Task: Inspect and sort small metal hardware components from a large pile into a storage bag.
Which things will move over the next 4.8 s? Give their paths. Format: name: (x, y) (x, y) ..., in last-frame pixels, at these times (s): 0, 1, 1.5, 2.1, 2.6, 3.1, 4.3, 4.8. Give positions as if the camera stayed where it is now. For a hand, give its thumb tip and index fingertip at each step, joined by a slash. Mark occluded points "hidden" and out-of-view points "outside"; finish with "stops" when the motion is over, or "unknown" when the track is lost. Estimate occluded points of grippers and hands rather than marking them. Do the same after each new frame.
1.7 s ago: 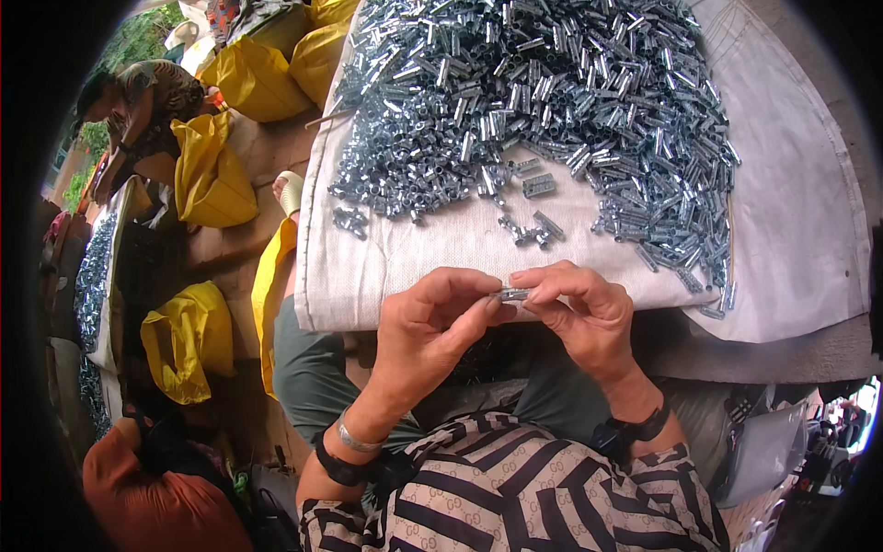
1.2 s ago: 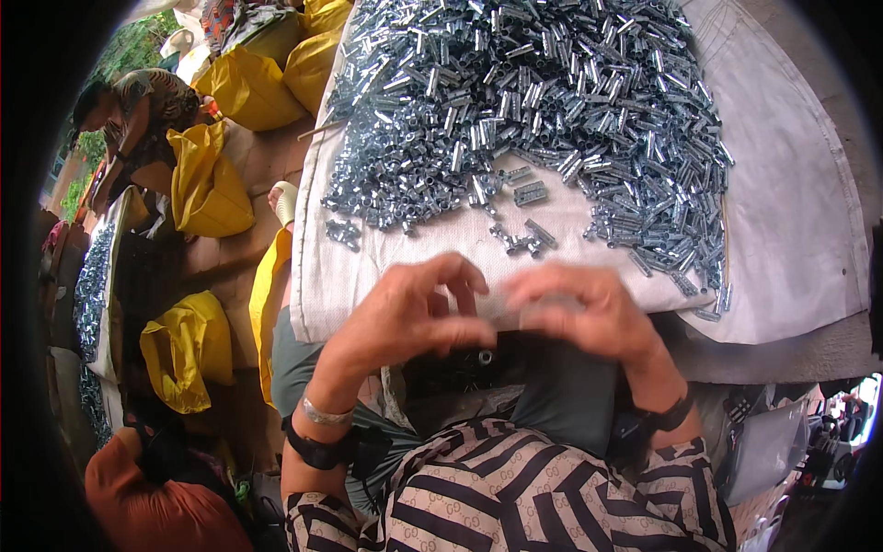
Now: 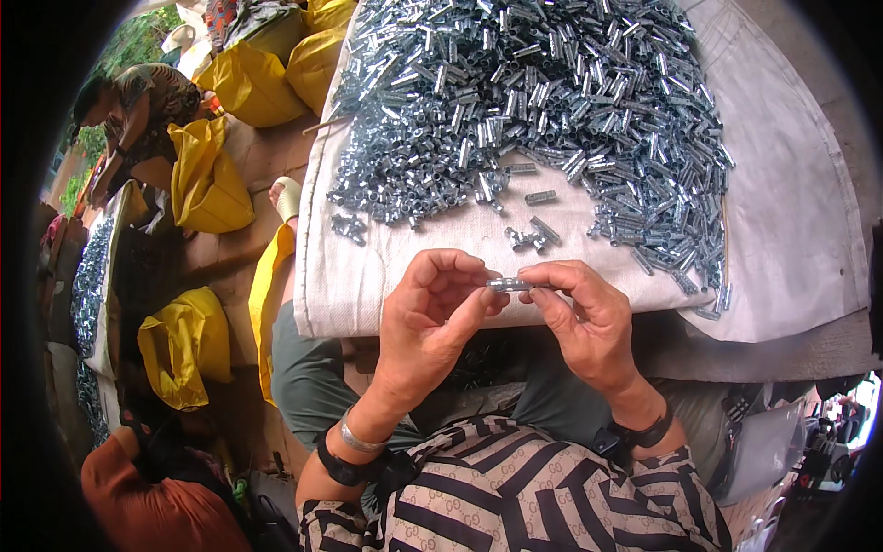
silver metal sleeve: (513, 284) (516, 356) hidden hidden hidden hidden hidden hidden
silver metal sleeve: (541, 197) (541, 197) (544, 192) (533, 279) (514, 298) (509, 299) (511, 301) (513, 320)
small metal cone nut: (494, 284) (503, 367) hidden hidden hidden hidden hidden hidden
small metal cone nut: hidden hidden (516, 243) (498, 279) (491, 297) (490, 297) (494, 297) (500, 323)
left hand: (488, 295)/(479, 268) (497, 375)/(502, 335) (518, 251)/(510, 240) (493, 287)/(490, 268) (487, 306)/(471, 276) (487, 312)/(467, 280) (489, 313)/(470, 281) (491, 334)/(481, 301)
right hand: (537, 296)/(530, 277) (540, 350)/(519, 340) (559, 203)/(550, 188) (550, 292)/(542, 270) (540, 310)/(529, 287) (541, 313)/(528, 290) (537, 317)/(530, 300) (540, 323)/(532, 307)

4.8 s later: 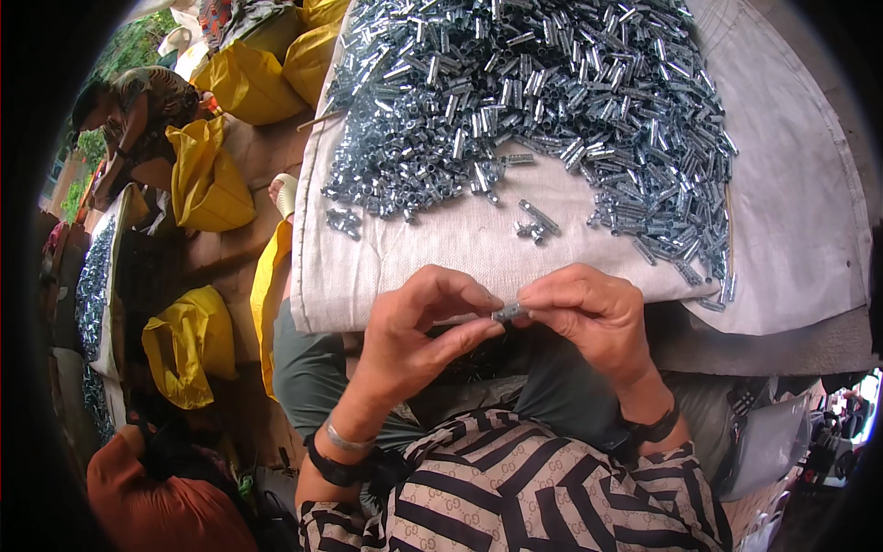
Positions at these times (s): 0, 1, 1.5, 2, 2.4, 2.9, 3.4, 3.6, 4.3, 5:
silver metal sleeve: (541, 217) (541, 217) (541, 217) (541, 217) (541, 217) (536, 211) (547, 213) (551, 214) (565, 216) (565, 216)
silver metal sleeve: hidden (545, 186) (509, 282) (495, 290) (502, 364) hidden hidden hidden hidden hidden
silver metal sleeve: (519, 159) (519, 159) (519, 159) (519, 159) (519, 159) (519, 159) (515, 155) (525, 178) (502, 285) (502, 365)
small metal cone nut: hidden (459, 210) (479, 277) (483, 290) (497, 366) hidden hidden hidden hidden hidden
small metal cone nut: hidden hidden hidden hidden hidden hidden hidden hidden (486, 285) (496, 367)
left hand: (487, 327)/(476, 293) (470, 212)/(468, 200) (475, 284)/(477, 264) (483, 301)/(474, 276) (491, 371)/(488, 337) (523, 239)/(516, 222) (513, 240)/(507, 230) (485, 251)/(485, 231) (484, 296)/(465, 258) (487, 366)/(484, 336)
right hand: (538, 316)/(529, 299) (546, 188)/(531, 169) (524, 291)/(514, 270) (517, 301)/(514, 280) (525, 360)/(510, 339) (555, 223)/(553, 215) (530, 165)/(524, 157) (540, 196)/(535, 185) (526, 297)/(513, 273) (525, 355)/(500, 342)

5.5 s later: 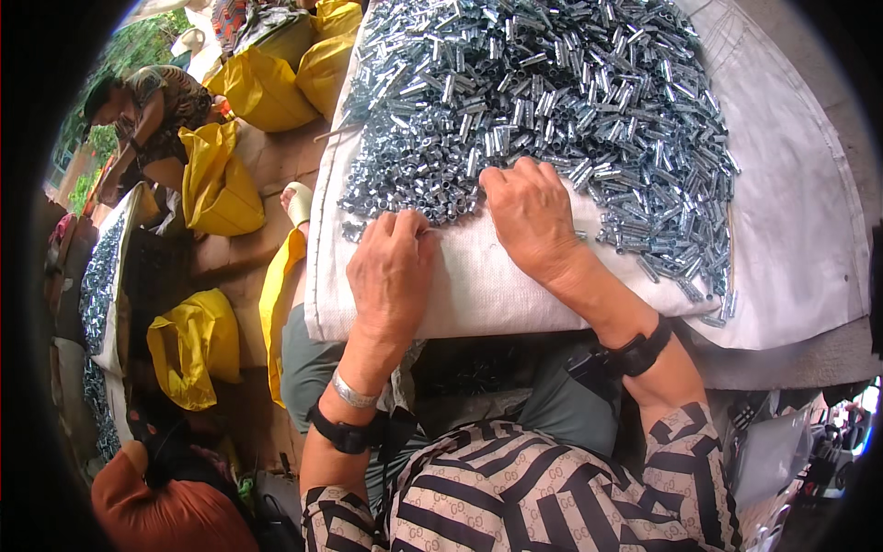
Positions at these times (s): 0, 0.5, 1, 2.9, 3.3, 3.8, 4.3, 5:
thin wooden stick: (731, 241) (731, 241) (731, 241) (731, 241) (731, 241) (731, 241) (733, 221) (522, 380)
silver metal sleeve: (573, 235) (573, 235) (573, 235) (573, 235) (567, 227) (537, 312) (514, 318) (488, 344)
silver metal sleeve: (504, 238) (513, 286) (509, 300) (493, 383) hidden hidden hidden hidden
small metal cone nut: hidden (483, 291) (490, 302) (489, 384) hidden hidden hidden hidden
left hand: (427, 238)/(414, 228) (475, 298)/(472, 279) (490, 314)/(470, 285) (483, 393)/(480, 355) (492, 348)/(487, 330) (517, 303)/(529, 293) (493, 307)/(505, 289) (457, 334)/(483, 315)
right hand: (498, 195)/(495, 194) (521, 297)/(520, 273) (530, 315)/(530, 290) (509, 386)/(491, 373) (568, 236)/(568, 219) (624, 297)/(627, 275) (733, 235)/(732, 234) (558, 395)/(544, 365)

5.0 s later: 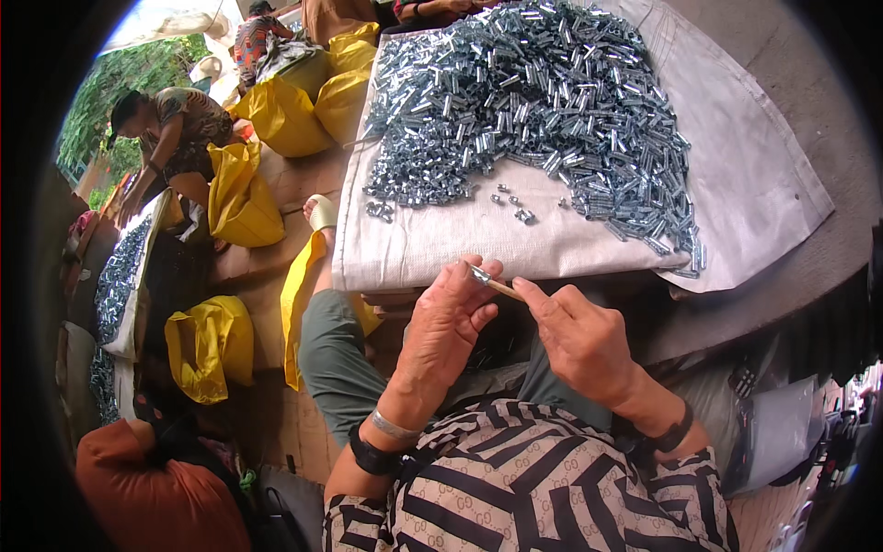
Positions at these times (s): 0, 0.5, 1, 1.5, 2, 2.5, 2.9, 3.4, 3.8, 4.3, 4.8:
thin wooden stick: (505, 290) (504, 292) (501, 285) (495, 275) (587, 239) (651, 214) (686, 201) stops
silver metal sleeve: (479, 275) (474, 276) (469, 267) (474, 262) (468, 260) (507, 265) (562, 267) (575, 259) (551, 253) (534, 247) (497, 273)
small metal cone nut: hidden hidden hidden hidden hidden hidden hidden hidden hidden (491, 252) (485, 275)
left hand: (454, 266)/(476, 261) (470, 276)/(479, 262) (460, 264)/(475, 255) (455, 257)/(470, 252) (447, 248)/(463, 246) (491, 248)/(511, 254) (547, 266)/(555, 280) (499, 223)/(496, 214) (478, 221)/(477, 211) (486, 254)/(483, 242) (483, 283)/(472, 261)
right hand: (542, 322)/(524, 282) (541, 323)/(522, 284) (540, 317)/(517, 281) (529, 312)/(510, 270) (619, 242)/(606, 213) (663, 200)/(659, 182) (560, 278)/(558, 254) (573, 272)/(570, 251) (553, 270)/(549, 244) (543, 258)/(535, 240) (516, 281)/(507, 262)

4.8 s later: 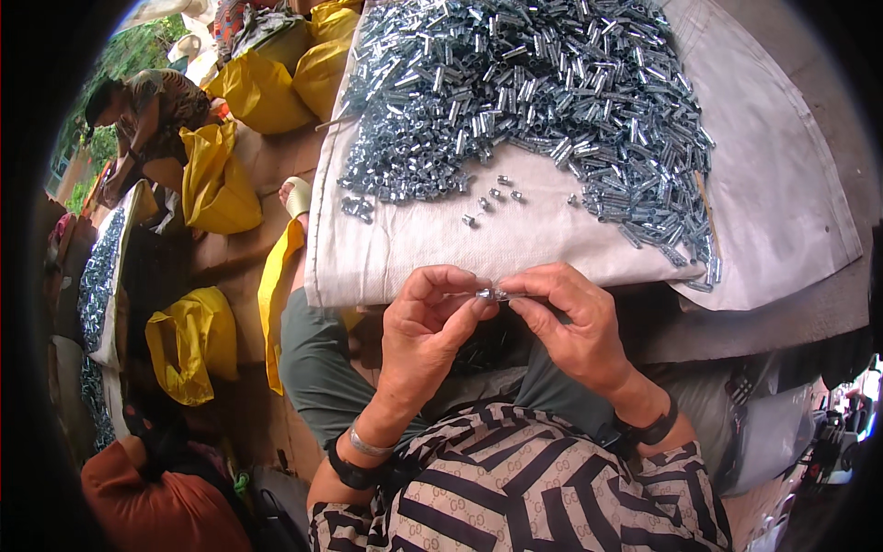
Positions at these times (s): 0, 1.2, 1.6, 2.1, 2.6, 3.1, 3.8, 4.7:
silver metal sleeve: (499, 295) (503, 309) (502, 308) (502, 308) (497, 335) hidden hidden hidden
small metal cone nut: (484, 294) (492, 309) (494, 308) (496, 308) (492, 336) hidden hidden hidden
left hand: (481, 304)/(468, 276) (483, 321)/(465, 290) (485, 319)/(465, 292) (485, 322)/(467, 298) (485, 339)/(495, 310) (436, 212)/(431, 185) (463, 148)/(454, 131) (495, 220)/(498, 195)
right hand: (521, 304)/(512, 283) (525, 322)/(524, 304) (526, 320)/(523, 305) (525, 320)/(517, 305) (515, 343)/(500, 325) (515, 326)/(505, 292) (504, 67)/(510, 43) (530, 180)/(512, 159)

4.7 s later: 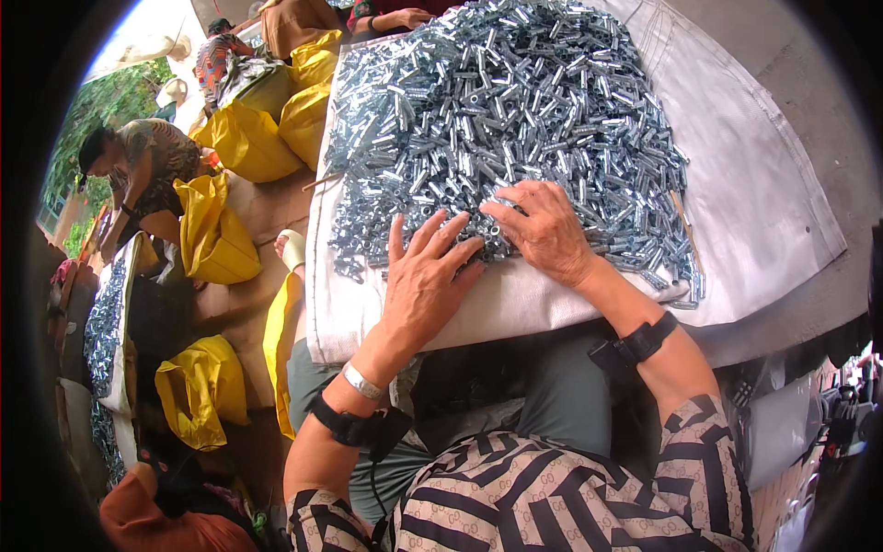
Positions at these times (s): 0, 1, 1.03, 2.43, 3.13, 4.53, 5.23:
silver metal sleeve: hidden hidden hidden (519, 321) (503, 414) (491, 408) hidden
small metal cone nut: hidden hidden hidden hidden (463, 399) (480, 409) hidden
left hand: (477, 269)/(478, 244) (454, 317)/(435, 240) (452, 315)/(431, 248) (385, 296)/(380, 282) (454, 405)/(454, 391) (483, 415)/(466, 392) (457, 336)/(450, 324)
right hand: (509, 225)/(489, 208) (536, 272)/(515, 246) (538, 270)/(516, 245) (532, 320)/(524, 307) (509, 425)/(493, 409) (508, 419)/(501, 400) (525, 356)/(522, 337)

